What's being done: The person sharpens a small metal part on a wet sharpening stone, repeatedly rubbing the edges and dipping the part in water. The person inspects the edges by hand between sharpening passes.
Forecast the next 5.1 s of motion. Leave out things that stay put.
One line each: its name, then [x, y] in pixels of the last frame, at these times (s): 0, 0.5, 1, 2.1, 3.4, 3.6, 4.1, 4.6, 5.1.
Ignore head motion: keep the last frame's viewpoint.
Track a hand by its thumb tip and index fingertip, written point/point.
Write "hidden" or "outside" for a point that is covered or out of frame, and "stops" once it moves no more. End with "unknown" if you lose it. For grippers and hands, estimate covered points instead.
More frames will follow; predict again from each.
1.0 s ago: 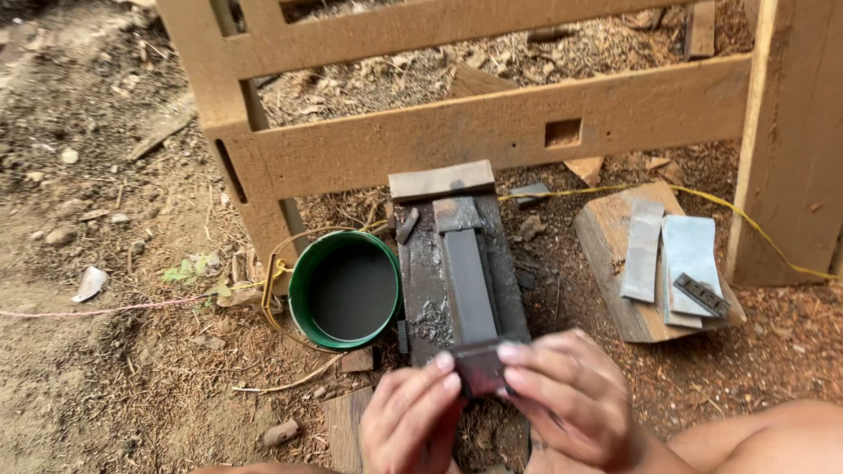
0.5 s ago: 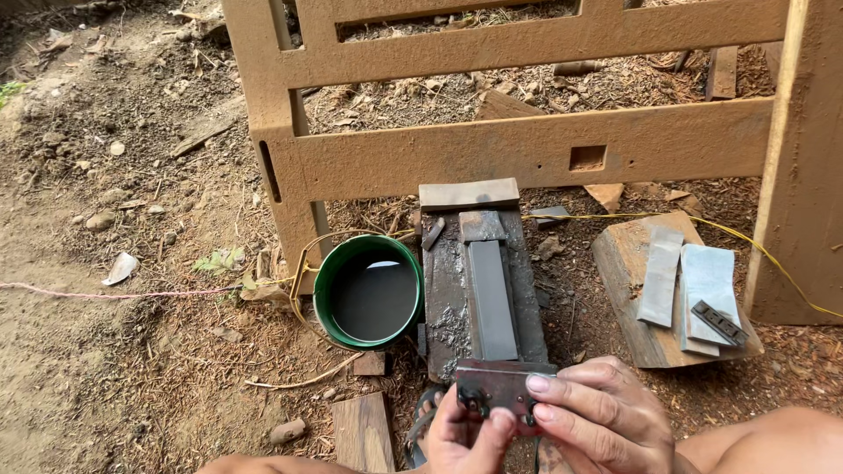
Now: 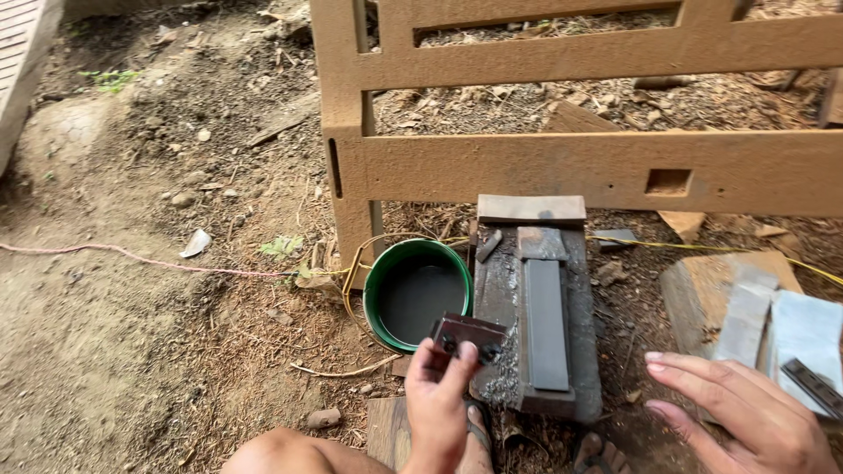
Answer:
metal blade-sharpening jig with two black wing nuts: [469, 340] [416, 292] hidden [564, 253] [537, 295] [526, 321] stops
left hand: [466, 347]/[462, 344] [424, 298]/[412, 288] [423, 298]/[405, 292] [567, 269]/[550, 243] [526, 298]/[516, 259] [510, 319]/[511, 279] [512, 319]/[525, 288] [515, 320]/[528, 292] [509, 318]/[521, 292]
right hand: [656, 420]/[650, 379] [642, 420]/[627, 394] [660, 435]/[650, 415] [528, 298]/[522, 297] [592, 361]/[577, 307] [591, 378]/[578, 326] [591, 403]/[579, 355] [596, 405]/[584, 358] [599, 410]/[583, 359]

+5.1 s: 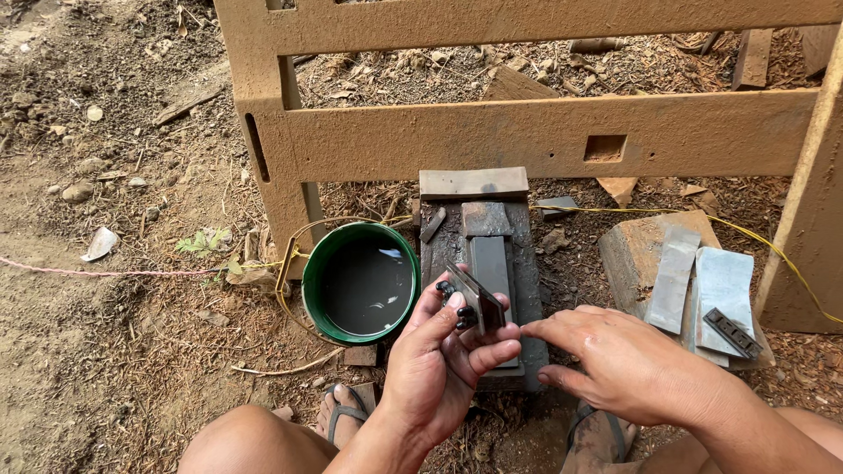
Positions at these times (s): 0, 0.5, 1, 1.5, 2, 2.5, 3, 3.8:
metal blade-sharpening jig with two black wing nuts: [473, 299] [471, 300] [493, 350] [503, 366] [500, 364] [489, 358] [480, 359] [449, 314]
left hand: [450, 300]/[462, 270] [447, 302]/[460, 272] [458, 326]/[498, 282] [494, 364]/[518, 296] [494, 362]/[512, 302] [480, 348]/[507, 302] [450, 319]/[506, 307] [445, 321]/[418, 251]
right hand: [544, 382]/[527, 332] [541, 381]/[525, 332] [544, 382]/[527, 338] [547, 383]/[555, 360] [541, 365]/[528, 329] [544, 353]/[528, 309] [535, 385]/[486, 345] [655, 285]/[640, 238]

